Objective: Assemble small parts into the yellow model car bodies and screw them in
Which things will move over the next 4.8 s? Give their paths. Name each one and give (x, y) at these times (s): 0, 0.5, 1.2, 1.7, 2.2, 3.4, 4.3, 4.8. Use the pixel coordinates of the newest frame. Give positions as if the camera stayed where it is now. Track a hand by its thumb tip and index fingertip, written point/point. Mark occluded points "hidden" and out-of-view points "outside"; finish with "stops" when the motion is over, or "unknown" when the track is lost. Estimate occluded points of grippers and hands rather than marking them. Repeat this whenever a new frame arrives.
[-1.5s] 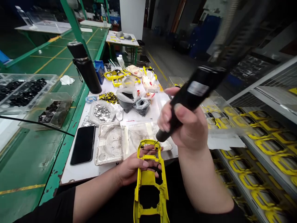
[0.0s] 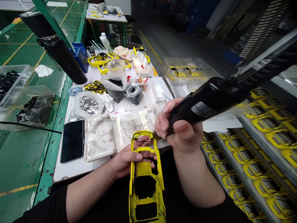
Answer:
yellow model car body: (146, 177) (146, 177) (146, 178) (146, 178) (146, 178) (149, 178) (132, 156) (131, 136)
black electric screwdriver: (197, 108) (195, 110) (193, 107) (195, 105) (195, 105) (81, 55) stops
left hand: (142, 158)/(150, 140) (142, 159)/(150, 140) (142, 159)/(151, 137) (142, 159)/(150, 139) (142, 160)/(150, 141) (146, 155)/(153, 144) (125, 184)/(112, 129) (100, 161)/(99, 153)
right hand: (175, 123)/(165, 112) (167, 122)/(165, 113) (165, 115)/(161, 116) (165, 116)/(162, 109) (166, 119)/(163, 111) (187, 101)/(191, 85) (131, 176)/(138, 129) (137, 146)/(124, 124)

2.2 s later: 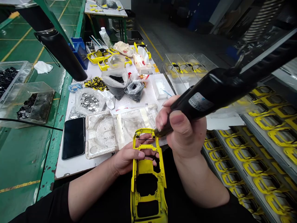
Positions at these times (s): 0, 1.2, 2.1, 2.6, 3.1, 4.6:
yellow model car body: (148, 175) (151, 175) (134, 153) (132, 133) (127, 132) (128, 131)
black electric screwdriver: (199, 102) (81, 49) stops
left hand: (144, 157)/(152, 138) (149, 152)/(155, 141) (128, 181)/(114, 126) (101, 158)/(100, 150) (99, 160)/(101, 150) (107, 140)/(105, 132)
right hand: (171, 114)/(167, 106) (194, 96)/(197, 79) (133, 173)/(139, 126) (139, 143)/(125, 121) (134, 140)/(120, 118) (133, 144)/(125, 120)

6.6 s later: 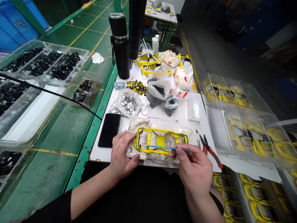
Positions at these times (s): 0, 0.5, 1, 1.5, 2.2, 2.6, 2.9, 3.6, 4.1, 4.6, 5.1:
thin blue applicator stick: (166, 147) (165, 148) (167, 141) (165, 140) (170, 142) (218, 131) (211, 119) (206, 119) (207, 124) (210, 111) (206, 107)
left hand: (139, 155)/(137, 136) (139, 155)/(137, 136) (139, 154)/(137, 135) (138, 153)/(136, 135) (138, 153)/(136, 135) (132, 142)/(133, 132) (132, 119)/(129, 116) (129, 109)/(127, 110) stops
right hand: (176, 150)/(179, 147) (173, 150)/(175, 147) (175, 145)/(177, 142) (171, 144)/(173, 141) (179, 147)/(182, 144) (226, 134)/(228, 133) (219, 126)/(214, 122) (213, 127)/(207, 122) (209, 136)/(211, 129) (218, 110)/(212, 109) (214, 104)/(211, 103)

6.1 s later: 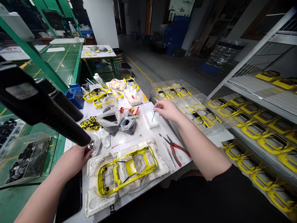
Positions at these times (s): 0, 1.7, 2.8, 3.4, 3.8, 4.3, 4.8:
thin blue applicator stick: (154, 115) (155, 116) (153, 115) (152, 108) (154, 116) (153, 110) (154, 112)

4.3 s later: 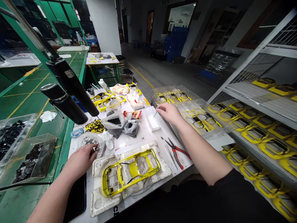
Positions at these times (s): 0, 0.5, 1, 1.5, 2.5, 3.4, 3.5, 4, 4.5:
thin blue applicator stick: (155, 114) (156, 116) (158, 121) (159, 123) (161, 125) (161, 127) (161, 127) (162, 127) (163, 129)
right hand: (157, 111)/(156, 112) (159, 111)/(158, 112) (161, 118)/(164, 120) (165, 120)/(169, 124) (169, 127)/(167, 126) (168, 127)/(173, 130) (168, 128)/(173, 130) (170, 127)/(176, 130) (169, 129)/(174, 132)

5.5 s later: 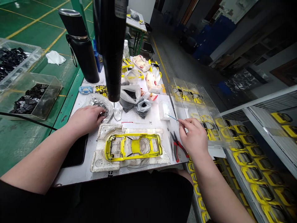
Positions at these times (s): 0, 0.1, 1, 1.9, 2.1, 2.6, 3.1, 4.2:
metal tweezers: (171, 148) (171, 148) (171, 148) (170, 139) (172, 139) (134, 152) (123, 159) (119, 157)
small silver part: hidden hidden hidden hidden (108, 126) (117, 151) (112, 159) hidden
left hand: (104, 117)/(105, 113) (104, 117)/(105, 114) (103, 112)/(101, 113) (103, 119)/(105, 118) (105, 127)/(107, 125) (116, 152)/(118, 151) (110, 160)/(113, 159) (107, 163)/(107, 160)
right hand: (182, 124)/(177, 121) (183, 125)/(178, 121) (179, 126)/(175, 122) (172, 142)/(171, 144) (174, 143)/(172, 140) (136, 153)/(134, 148) (125, 158)/(124, 159) (122, 155)/(127, 161)

